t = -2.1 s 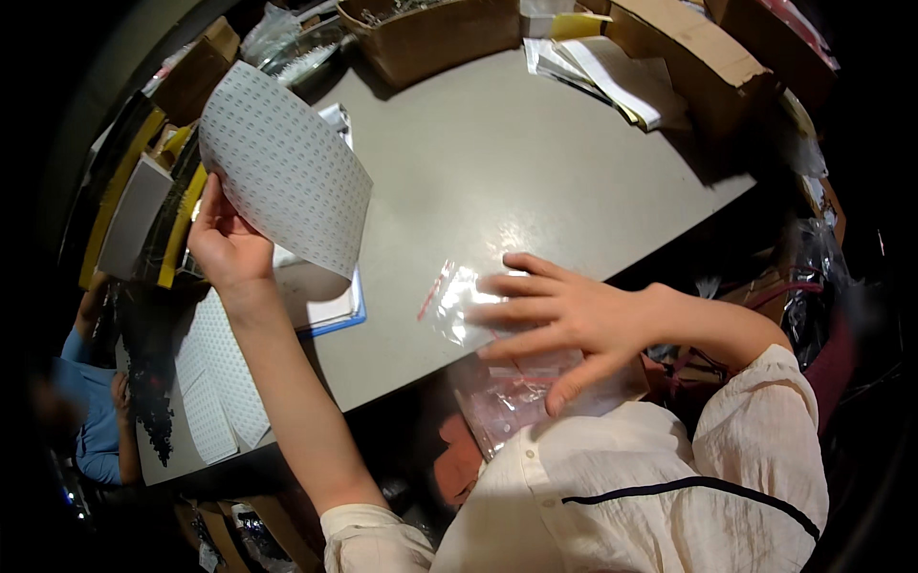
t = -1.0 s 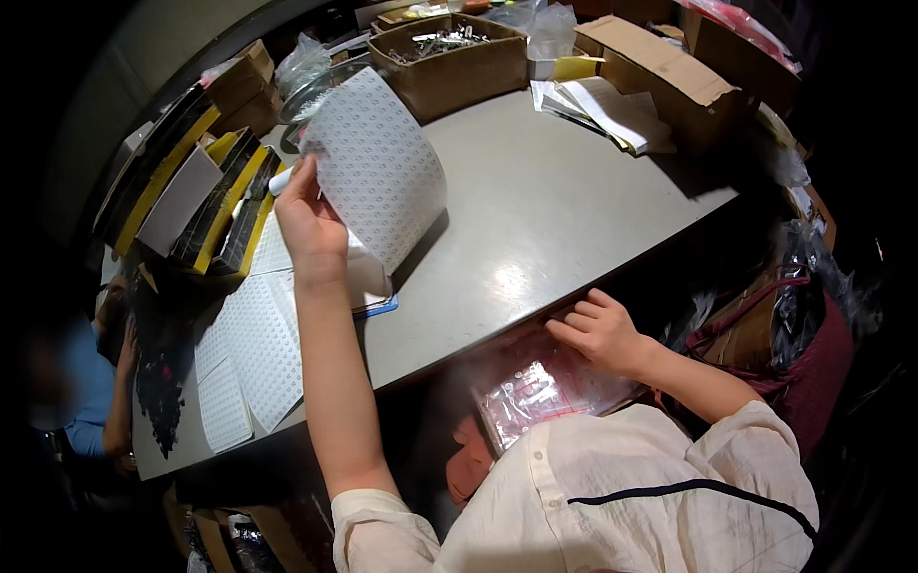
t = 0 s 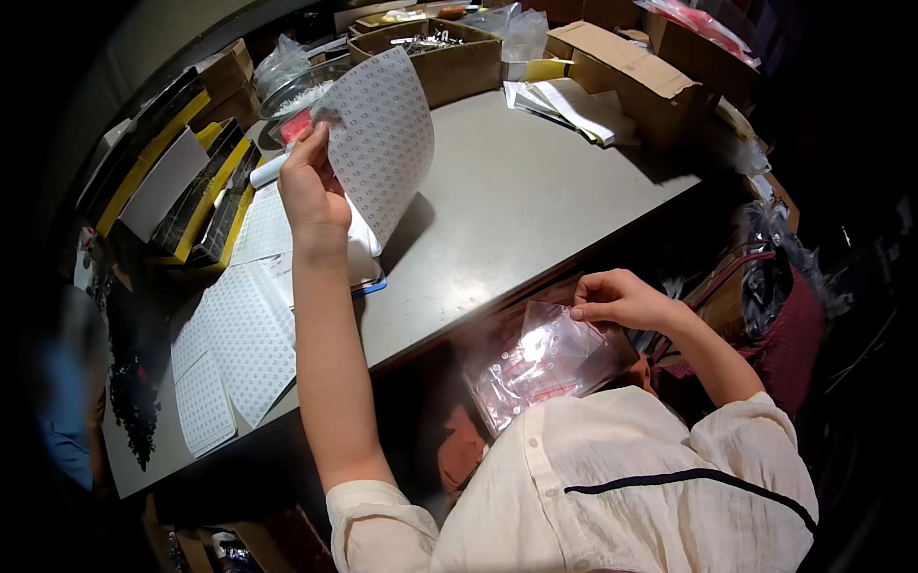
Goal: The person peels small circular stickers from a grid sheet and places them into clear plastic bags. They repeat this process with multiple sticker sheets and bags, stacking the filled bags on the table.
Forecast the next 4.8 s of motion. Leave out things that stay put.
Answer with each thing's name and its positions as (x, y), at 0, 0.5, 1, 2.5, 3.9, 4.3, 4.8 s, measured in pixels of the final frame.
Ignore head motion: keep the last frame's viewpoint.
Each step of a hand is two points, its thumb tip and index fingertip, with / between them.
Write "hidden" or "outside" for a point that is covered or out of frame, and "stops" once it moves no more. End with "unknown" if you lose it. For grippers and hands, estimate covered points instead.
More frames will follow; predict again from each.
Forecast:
white grid sticker sheet: (380, 143) (387, 165) (382, 147) (436, 149) (468, 182) (469, 184) (461, 171)
small clear zip bag: (552, 344) (521, 365) hidden hidden hidden hidden hidden
left hand: (314, 127)/(320, 116) (321, 153)/(325, 144) (334, 146)/(351, 137) (441, 157)/(407, 138) (419, 166)/(415, 148) (414, 172)/(413, 179) (401, 168)/(403, 175)
right hand: (576, 313)/(585, 312) (566, 356)/(547, 347) (439, 152)/(422, 143) (434, 180)/(428, 138) (449, 178)/(445, 180) (451, 168)/(447, 179) (454, 149)/(451, 156)

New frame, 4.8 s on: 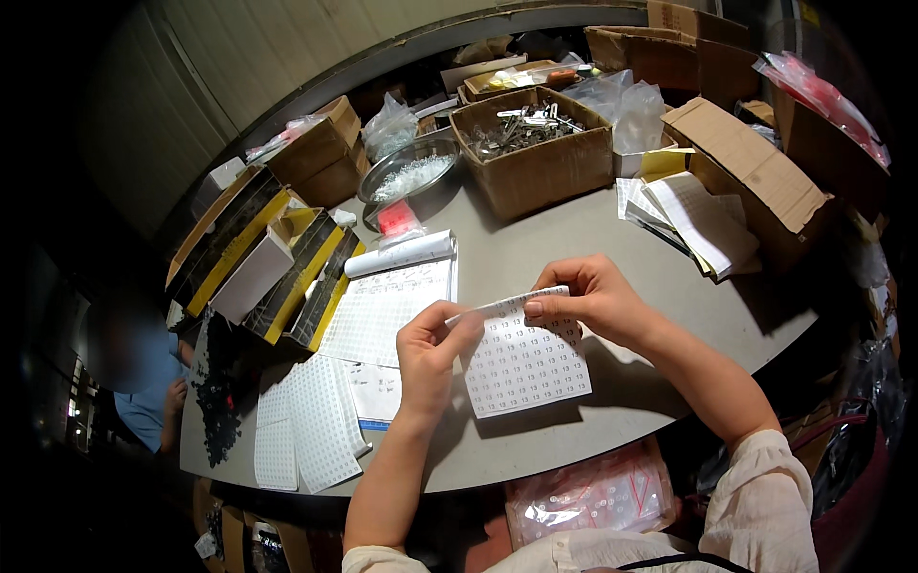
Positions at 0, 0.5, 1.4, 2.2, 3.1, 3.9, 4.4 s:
white grid sticker sheet: (524, 354) (514, 348) (419, 366) stops
white grid sticker sheet: (367, 328) (367, 328) (483, 359) (671, 224) (697, 233) stops
stack of small red-striped zip bags: (397, 221) (397, 221) (397, 221) (397, 221) (399, 219) (540, 315) (526, 323)
clear wrapper with red print: (397, 221) (397, 221) (397, 221) (397, 221) (399, 219) (540, 315) (526, 323)
left hand: (474, 319)/(477, 323) (459, 306)/(474, 309) (489, 418)/(490, 390) (353, 463)/(318, 435) (389, 231)/(388, 225) (530, 306)/(519, 263) (507, 293)/(500, 277)
right hand: (532, 306)/(531, 307) (546, 277)/(540, 289) (497, 332)/(504, 290) (674, 185)/(673, 161) (564, 292)/(559, 288) (552, 254)/(545, 251) (556, 308)/(568, 312)

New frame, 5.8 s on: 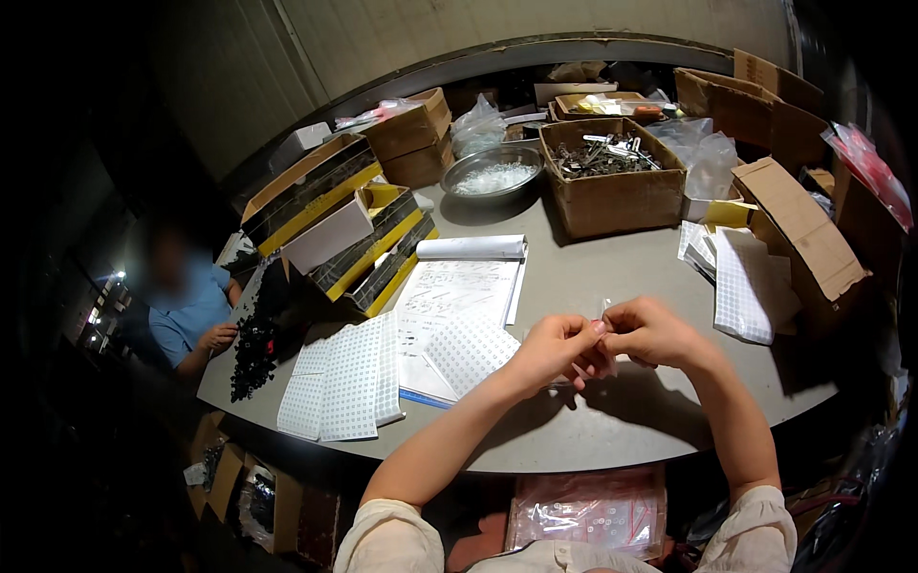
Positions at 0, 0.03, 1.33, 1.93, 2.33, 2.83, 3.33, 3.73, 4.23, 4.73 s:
stack of small red-striped zip bags: (591, 358) (591, 358) (581, 361) (602, 327) (593, 294) (604, 299) (609, 283) (573, 340) (594, 350) (598, 333)
clear wrapper with red print: (591, 358) (591, 358) (581, 361) (602, 327) (587, 294) (599, 300) (601, 284) (560, 347) (318, 478) (378, 543)
left hand: (603, 323)/(604, 348) (602, 322)/(603, 347) (589, 322)/(594, 340) (608, 334)/(601, 349) (610, 337)/(608, 327) (574, 308)/(569, 297) (566, 298)/(567, 276) (525, 382)/(526, 369) (333, 503)/(339, 496) (400, 560)/(396, 554)
right hand: (602, 341)/(613, 349) (602, 339)/(614, 348) (605, 320)/(612, 337) (617, 331)/(615, 314) (601, 317)/(602, 297) (604, 305)/(595, 297) (619, 287)/(607, 274) (592, 330)/(572, 319) (602, 333)/(587, 322) (613, 311)/(600, 307)

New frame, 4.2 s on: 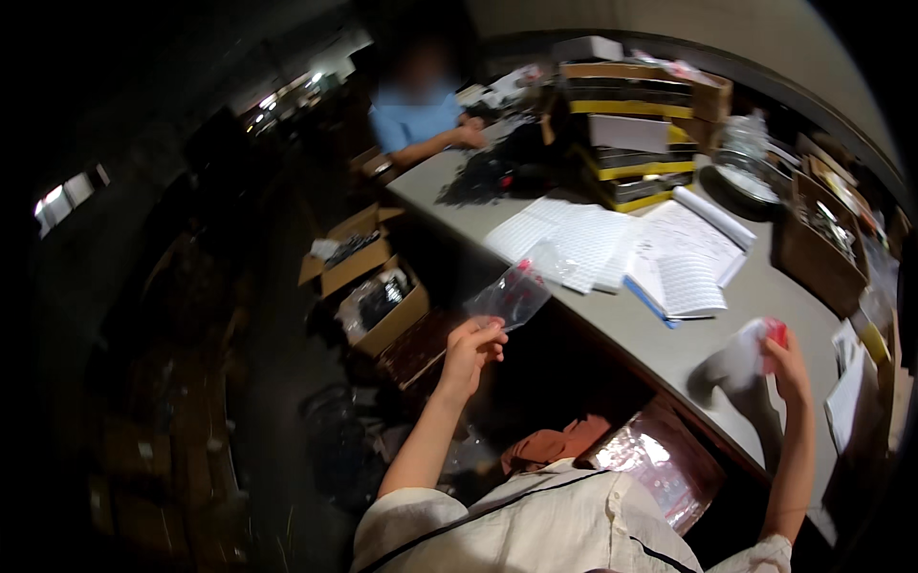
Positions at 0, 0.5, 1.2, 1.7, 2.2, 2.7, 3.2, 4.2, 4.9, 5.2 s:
white grid sticker sheet: (690, 284) (690, 284) (690, 284) (695, 288) (659, 268) (674, 268) stops
white grid sticker sheet: (581, 248) (581, 248) (581, 248) (581, 248) (581, 248) (587, 245) (573, 216) (700, 315) (747, 302) (732, 321)
stack of small red-striped zip bags: (750, 352) (740, 348) (705, 376) (777, 336) (731, 292) (731, 288) (747, 284) (803, 267) stops
clear wrapper with red print: (509, 297) (471, 392) hidden hidden hidden hidden hidden hidden hidden hidden
left hand: (496, 327)/(501, 325) (469, 418)/(468, 412) (711, 336)/(733, 347) (680, 302)/(672, 247) (632, 266)/(618, 233) (599, 297)/(572, 241) (549, 242)/(553, 223) (678, 318)/(672, 273) (723, 308)/(704, 242) (745, 318)/(734, 278)
right hand: (765, 341)/(759, 328) (774, 337)/(766, 330) (694, 405)/(698, 381) (768, 343)/(765, 333) (723, 289)/(727, 250) (722, 333)/(731, 297) (734, 328)/(736, 318) (746, 322)/(740, 301) (754, 325)/(770, 276) (742, 337)/(751, 283)

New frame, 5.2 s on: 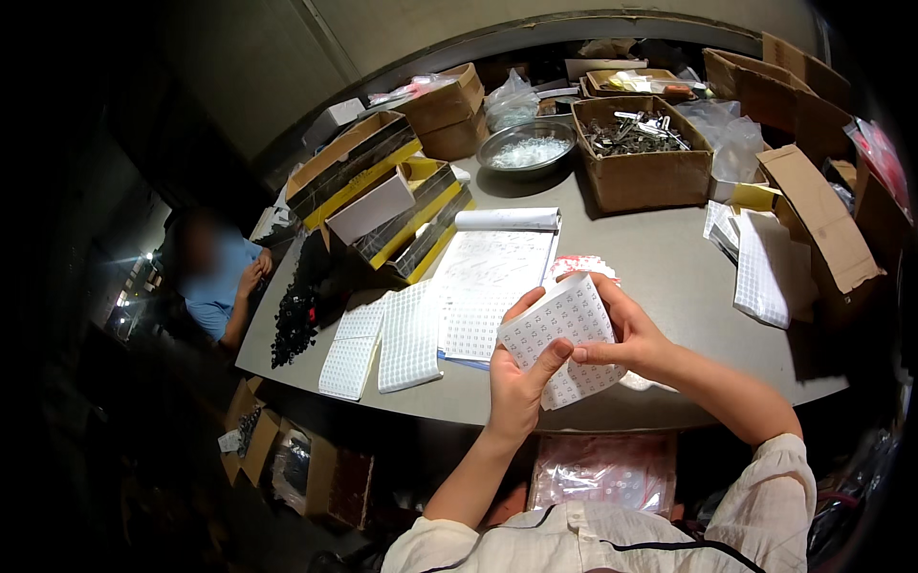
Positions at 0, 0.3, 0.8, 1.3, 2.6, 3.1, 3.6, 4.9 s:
white grid sticker sheet: (562, 340) (560, 343) (553, 342) (569, 386) (485, 403) (545, 359) (598, 325) (502, 274)
left hand: (567, 341)/(539, 293) (560, 332)/(539, 289) (517, 327)/(520, 297) (536, 361)/(537, 354) (465, 410)/(469, 393) (523, 335)/(527, 340) (573, 304)/(574, 302) (488, 246)/(492, 251)
right hand: (577, 358)/(563, 283) (576, 354)/(566, 284) (573, 342)/(562, 299) (580, 368)/(572, 359) (520, 379)/(527, 355) (620, 298)/(620, 294) (624, 303)/(621, 290) (629, 319)/(630, 321)

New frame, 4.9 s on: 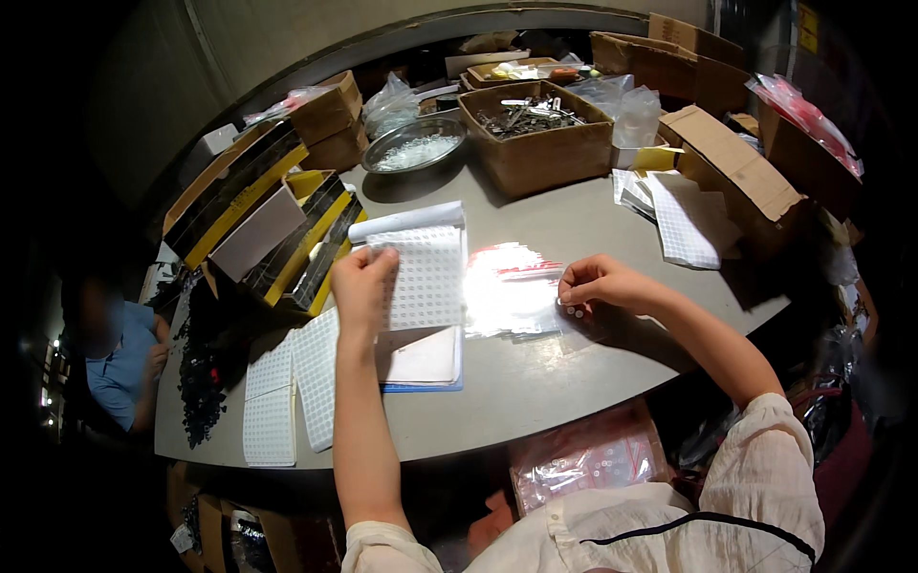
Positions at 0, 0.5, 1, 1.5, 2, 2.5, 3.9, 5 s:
white grid sticker sheet: (419, 279) (443, 278) (445, 278) (500, 328) (530, 348) (528, 357) (526, 339) (519, 319)
small clear zip bag: (542, 294) (582, 301) hidden hidden hidden (671, 303) (671, 303) hidden
small clear zip bag: hidden hidden (538, 284) (540, 273) (582, 282) (629, 275) (629, 275) hidden
left hand: (393, 254)/(397, 258) (413, 248)/(420, 249) (410, 247)/(420, 245) (471, 288)/(478, 288) (513, 320)/(516, 316) (521, 322)/(524, 322) (507, 305)/(509, 306) (498, 290)/(504, 290)
right hand: (564, 298)/(564, 300) (591, 301)/(603, 286) (571, 288)/(572, 278) (578, 284)/(566, 274) (594, 282)/(595, 268) (579, 323)/(579, 311) (663, 304)/(665, 289) (610, 280)/(607, 271)

